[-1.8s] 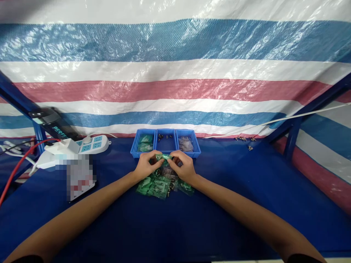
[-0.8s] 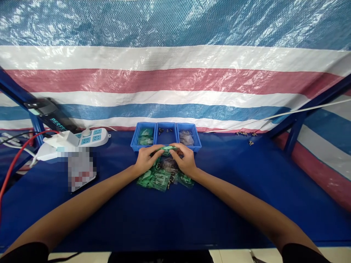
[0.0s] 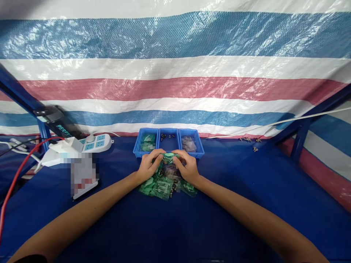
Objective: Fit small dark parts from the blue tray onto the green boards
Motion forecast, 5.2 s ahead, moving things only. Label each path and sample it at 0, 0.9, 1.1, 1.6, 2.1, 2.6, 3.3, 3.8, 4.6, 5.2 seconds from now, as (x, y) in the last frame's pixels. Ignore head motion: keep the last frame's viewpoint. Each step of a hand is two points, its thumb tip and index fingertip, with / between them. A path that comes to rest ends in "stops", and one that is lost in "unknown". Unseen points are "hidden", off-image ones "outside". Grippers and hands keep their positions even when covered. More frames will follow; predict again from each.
left hand: (162, 156)/(166, 153) (160, 156)/(164, 159) (165, 160)/(164, 160) (165, 159)/(165, 154) (164, 156)/(166, 155) (162, 157)/(164, 158) (165, 157)/(165, 153) (167, 160)/(167, 156) stops
right hand: (174, 158)/(172, 153) (177, 158)/(171, 159) (177, 158)/(171, 159) (174, 158)/(172, 154) (175, 156)/(173, 157) (175, 156)/(174, 160) (172, 160)/(170, 156) (172, 161)/(170, 160) (172, 161)/(172, 161) (171, 161)/(169, 158)

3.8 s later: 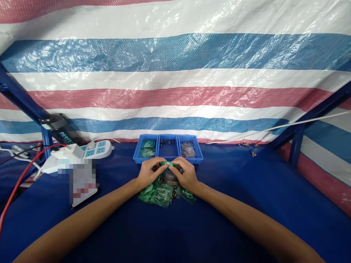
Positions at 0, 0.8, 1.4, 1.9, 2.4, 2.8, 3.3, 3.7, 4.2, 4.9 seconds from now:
right hand: (171, 166)/(170, 165) (171, 166)/(171, 166) (171, 167)/(169, 164) (171, 168)/(168, 162) (174, 164)/(173, 168) (175, 161)/(176, 170) (176, 160)/(179, 172) (176, 161)/(181, 173) (174, 162)/(173, 157) (171, 166)/(172, 166)

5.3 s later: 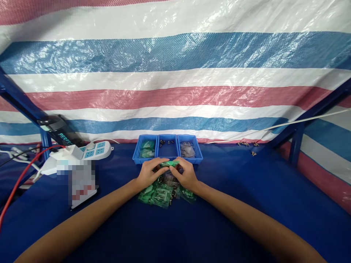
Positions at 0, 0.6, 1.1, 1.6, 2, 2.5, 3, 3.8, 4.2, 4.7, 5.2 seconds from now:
right hand: (170, 167)/(171, 168) (172, 165)/(172, 167) (172, 165)/(172, 167) (173, 164)/(175, 170) (172, 165)/(175, 171) (172, 165)/(176, 172) (171, 166)/(172, 161) (172, 165)/(173, 165) (173, 164)/(173, 164) (173, 164)/(174, 163) (171, 164)/(169, 162)

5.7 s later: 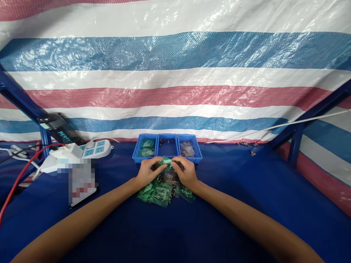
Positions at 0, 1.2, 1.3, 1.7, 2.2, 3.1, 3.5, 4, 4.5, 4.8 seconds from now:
left hand: (166, 166)/(166, 161) (166, 165)/(167, 163) (166, 165)/(167, 164) (167, 166)/(166, 164) (166, 166)/(164, 169) (162, 162)/(157, 172) (162, 163)/(159, 171) (166, 166)/(166, 164) (166, 166)/(161, 171) (166, 165)/(163, 169)
right hand: (173, 163)/(170, 163) (172, 162)/(169, 162) (172, 162)/(169, 162) (173, 162)/(169, 162) (171, 164)/(168, 163) (170, 165)/(171, 168) (169, 166)/(172, 171) (171, 164)/(171, 168) (170, 165)/(169, 166) (171, 164)/(171, 168)

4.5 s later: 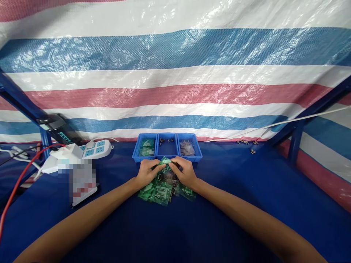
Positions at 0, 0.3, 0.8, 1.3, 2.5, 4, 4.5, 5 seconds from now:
left hand: (166, 165)/(161, 170) (166, 164)/(163, 168) (165, 164)/(158, 173) (163, 162)/(165, 162) stops

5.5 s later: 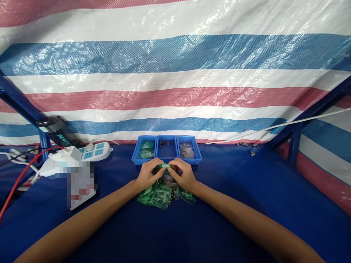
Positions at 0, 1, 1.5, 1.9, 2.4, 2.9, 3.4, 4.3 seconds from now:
green circuit board in clear bag: (165, 166) (165, 162) (148, 142) (148, 146) stops
left hand: (165, 168)/(166, 167) (163, 163)/(164, 160) (144, 139)/(145, 136) (146, 144)/(149, 139) (152, 151)/(152, 152) (164, 169)/(166, 167) (167, 166)/(169, 162) (164, 166)/(166, 160)
right hand: (169, 168)/(167, 168) (172, 166)/(170, 167) (173, 164)/(168, 164) (172, 164)/(167, 165) (172, 165)/(167, 165) (172, 164)/(169, 164) (176, 162)/(172, 161) (172, 165)/(170, 164)

